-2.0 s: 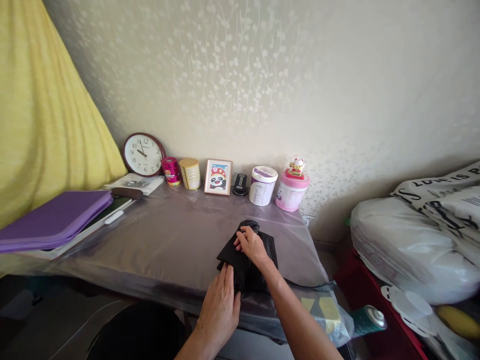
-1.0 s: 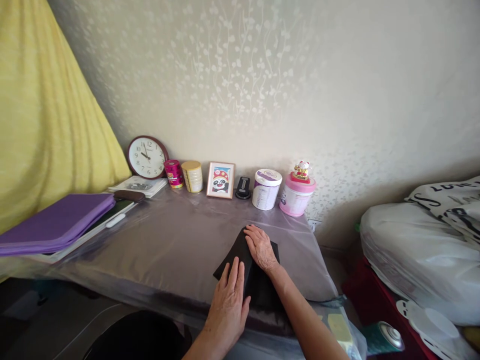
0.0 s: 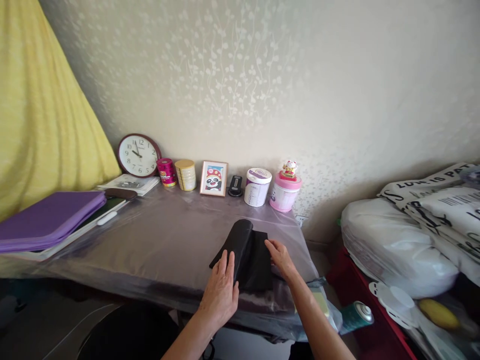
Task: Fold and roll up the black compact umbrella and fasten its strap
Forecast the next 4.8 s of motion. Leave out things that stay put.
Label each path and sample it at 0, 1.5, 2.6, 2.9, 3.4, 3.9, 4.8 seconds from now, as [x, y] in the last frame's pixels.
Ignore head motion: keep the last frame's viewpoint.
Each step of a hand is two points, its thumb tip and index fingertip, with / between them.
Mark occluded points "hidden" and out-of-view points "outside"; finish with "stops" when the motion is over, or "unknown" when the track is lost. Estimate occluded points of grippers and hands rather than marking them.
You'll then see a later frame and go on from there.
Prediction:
left hand: [233, 281]/[233, 254] [232, 287]/[233, 258] [233, 286]/[228, 260] [232, 287]/[229, 262] [231, 287]/[229, 262] [229, 289]/[228, 261] [230, 295]/[226, 263]
right hand: [265, 241]/[262, 244] [238, 230]/[235, 229] [239, 232]/[237, 226] [242, 226]/[243, 218] [239, 231]/[246, 224] [235, 235]/[240, 225] [231, 239]/[236, 227]

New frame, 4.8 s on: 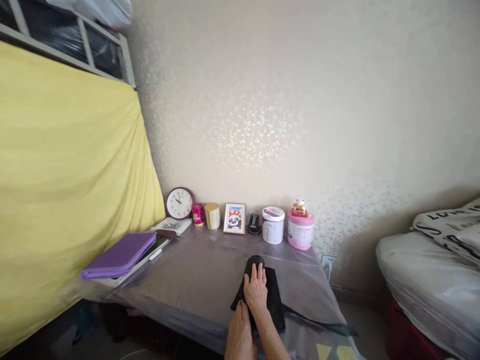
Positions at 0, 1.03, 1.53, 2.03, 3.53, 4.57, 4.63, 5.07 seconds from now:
black compact umbrella: [255, 293] [254, 296] [254, 298] [255, 299] [257, 303] [260, 294] stops
left hand: [249, 338]/[244, 302] [249, 352]/[244, 313] unknown
right hand: [248, 276]/[253, 265] [247, 279]/[254, 266] [246, 280]/[253, 266] [248, 281]/[261, 270] [254, 284]/[267, 276] [265, 275]/[267, 267] [265, 275]/[268, 268] [265, 280]/[271, 273]

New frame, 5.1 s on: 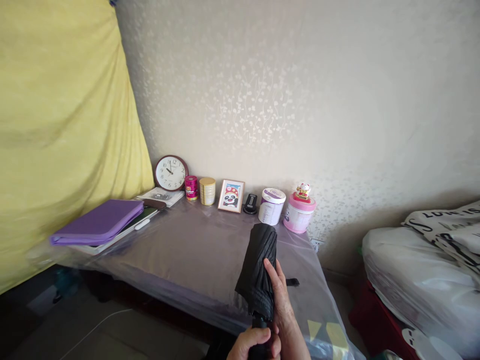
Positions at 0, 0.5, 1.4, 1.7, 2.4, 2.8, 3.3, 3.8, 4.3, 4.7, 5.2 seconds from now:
black compact umbrella: [259, 278] [258, 279] [263, 282] [263, 284] [262, 285] [264, 290] [262, 288] [265, 289] [263, 289] [262, 291] [259, 286]
left hand: [266, 331]/[276, 334] [272, 337]/[271, 332] [273, 340]/[270, 324] [259, 336]/[249, 305] [269, 336]/[255, 304] [272, 338]/[267, 308] [263, 339]/[245, 297] [274, 340]/[273, 313] [255, 343]/[245, 292] [265, 315]/[252, 290] [250, 317]/[245, 275]
right hand: [269, 263]/[272, 255] [265, 262]/[274, 251] [267, 262]/[268, 254] [265, 263]/[277, 252] [265, 264]/[273, 253] [271, 263]/[268, 259] [265, 264]/[271, 258] [272, 265]/[265, 263] [264, 267]/[266, 263] [267, 268]/[264, 266] [259, 268]/[266, 265]

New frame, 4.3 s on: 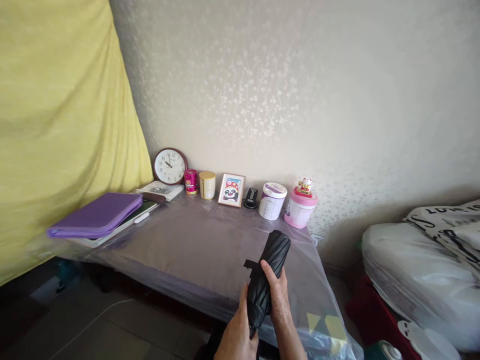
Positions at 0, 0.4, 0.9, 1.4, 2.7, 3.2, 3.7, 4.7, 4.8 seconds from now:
black compact umbrella: [264, 283] [263, 285] [259, 280] [250, 273] stops
left hand: [255, 334]/[245, 286] [266, 309]/[253, 283] [251, 310]/[245, 268] [240, 300]/[246, 265] [242, 296]/[248, 264] [243, 296]/[251, 271] [243, 298]/[246, 271] [228, 308]/[237, 272] [228, 308]/[238, 272]
right hand: [265, 262]/[267, 258] [268, 263]/[264, 260] [260, 263]/[266, 259] [256, 261]/[268, 259] [265, 271]/[262, 267] [261, 269]/[257, 268] [250, 263]/[247, 263] [249, 263]/[240, 258] [249, 263]/[240, 258]

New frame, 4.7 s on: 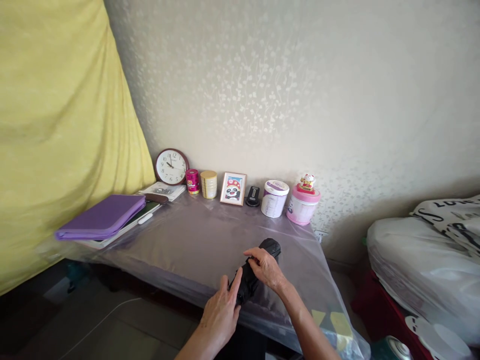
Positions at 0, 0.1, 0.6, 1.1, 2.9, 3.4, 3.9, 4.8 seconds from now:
black compact umbrella: [252, 272] [252, 272] [254, 273] [243, 265] [285, 252] [275, 258] [269, 257] [280, 269]
left hand: [233, 306]/[240, 270] [233, 306]/[242, 271] [234, 304]/[241, 271] [227, 279]/[219, 262] [262, 285]/[248, 298] [256, 285]/[249, 299] [260, 286]/[259, 280] [263, 298]/[257, 271]
right hand: [253, 261]/[243, 256] [253, 262]/[243, 256] [282, 267]/[277, 263] [304, 275]/[298, 272] unknown

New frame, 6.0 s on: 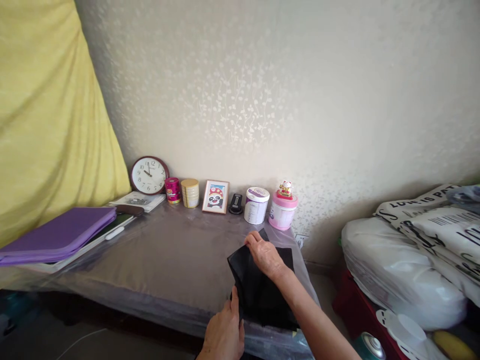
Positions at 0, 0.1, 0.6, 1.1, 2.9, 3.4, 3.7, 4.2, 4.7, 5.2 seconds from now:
left hand: [237, 323]/[235, 288] [237, 324]/[237, 289] [237, 318]/[240, 279] [243, 318]/[242, 283] [243, 312]/[237, 283] [244, 313]/[240, 285] [244, 311]/[238, 288] [250, 320]/[255, 285] [248, 316]/[254, 282] [244, 314]/[246, 283]
right hand: [250, 244]/[246, 244] [245, 248]/[241, 248] [243, 253]/[241, 253] [244, 264]/[241, 266] unknown

